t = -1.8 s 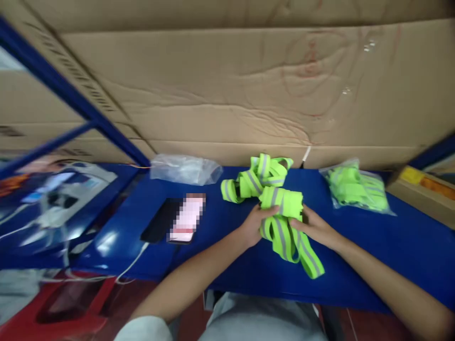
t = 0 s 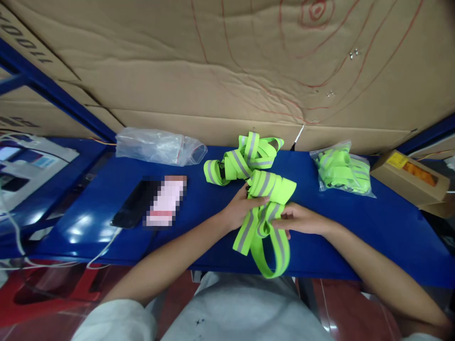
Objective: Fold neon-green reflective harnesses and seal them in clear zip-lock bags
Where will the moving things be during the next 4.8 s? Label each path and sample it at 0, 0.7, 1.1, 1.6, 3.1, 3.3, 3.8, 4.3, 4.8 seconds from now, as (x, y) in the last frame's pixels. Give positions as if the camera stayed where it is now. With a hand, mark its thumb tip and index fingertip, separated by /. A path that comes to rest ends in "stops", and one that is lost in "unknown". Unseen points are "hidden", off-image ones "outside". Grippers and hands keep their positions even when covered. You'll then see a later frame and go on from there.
neon-green reflective harness: (266, 212) (271, 217) (274, 219) (269, 210) (258, 197) (266, 198) (275, 204) (291, 183) (293, 178)
left hand: (273, 198)/(266, 186) (278, 208)/(277, 192) (285, 225)/(285, 214) (269, 217)/(286, 203) (260, 194)/(268, 185) (260, 200)/(271, 183) (271, 221)/(284, 186) (272, 198)/(271, 171) (270, 208)/(275, 205)
right hand: (274, 226)/(280, 231) (278, 201)/(279, 191) (278, 208)/(273, 190) (284, 207)/(277, 192) (271, 219)/(262, 192) (280, 206)/(279, 178) (277, 214)/(270, 189) (289, 183)/(293, 174) (291, 177)/(298, 170)

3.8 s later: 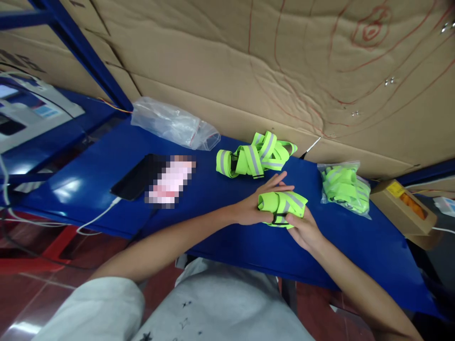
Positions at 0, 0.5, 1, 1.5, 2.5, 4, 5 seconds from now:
neon-green reflective harness: (282, 207) (298, 190) (299, 186) (296, 187) (297, 179) (295, 199) (284, 202)
left hand: (275, 221)/(294, 191) (279, 200)/(282, 174) (272, 210)/(277, 208) (259, 179)/(263, 176) unknown
right hand: (283, 216)/(277, 191) (297, 189)/(300, 182) (299, 185)/(305, 179) (295, 188)/(303, 180) (295, 181)/(303, 173) (294, 196)/(295, 189) (285, 199)/(287, 191)

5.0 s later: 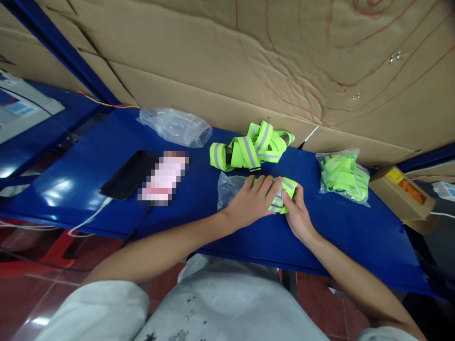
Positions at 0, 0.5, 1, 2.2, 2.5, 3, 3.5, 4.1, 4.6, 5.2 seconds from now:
neon-green reflective harness: (282, 195) (274, 195) (241, 193) (249, 214) (249, 212) (251, 208) (249, 202) (252, 207) (253, 212) (255, 219)
clear zip-lock bag: (243, 193) (243, 194) (244, 195) (249, 214) (249, 212) (251, 208) (250, 201) (252, 206) (254, 210) (256, 217)
left hand: (273, 210)/(278, 179) (274, 210)/(275, 176) (277, 212)/(285, 194) (268, 186)/(269, 180) (268, 179)/(258, 178) (268, 178)/(265, 181) (260, 166)/(262, 171) (265, 174)/(267, 174) (269, 183)/(273, 179) (273, 190)/(278, 185)
right hand: (283, 192)/(285, 183) (278, 201)/(282, 184) (273, 209)/(277, 220) (278, 198)/(277, 200) (283, 191)/(288, 201) (279, 192)/(282, 188) (282, 189)/(282, 195) (281, 192)/(283, 199) (280, 198)/(283, 202) (280, 203)/(283, 206)

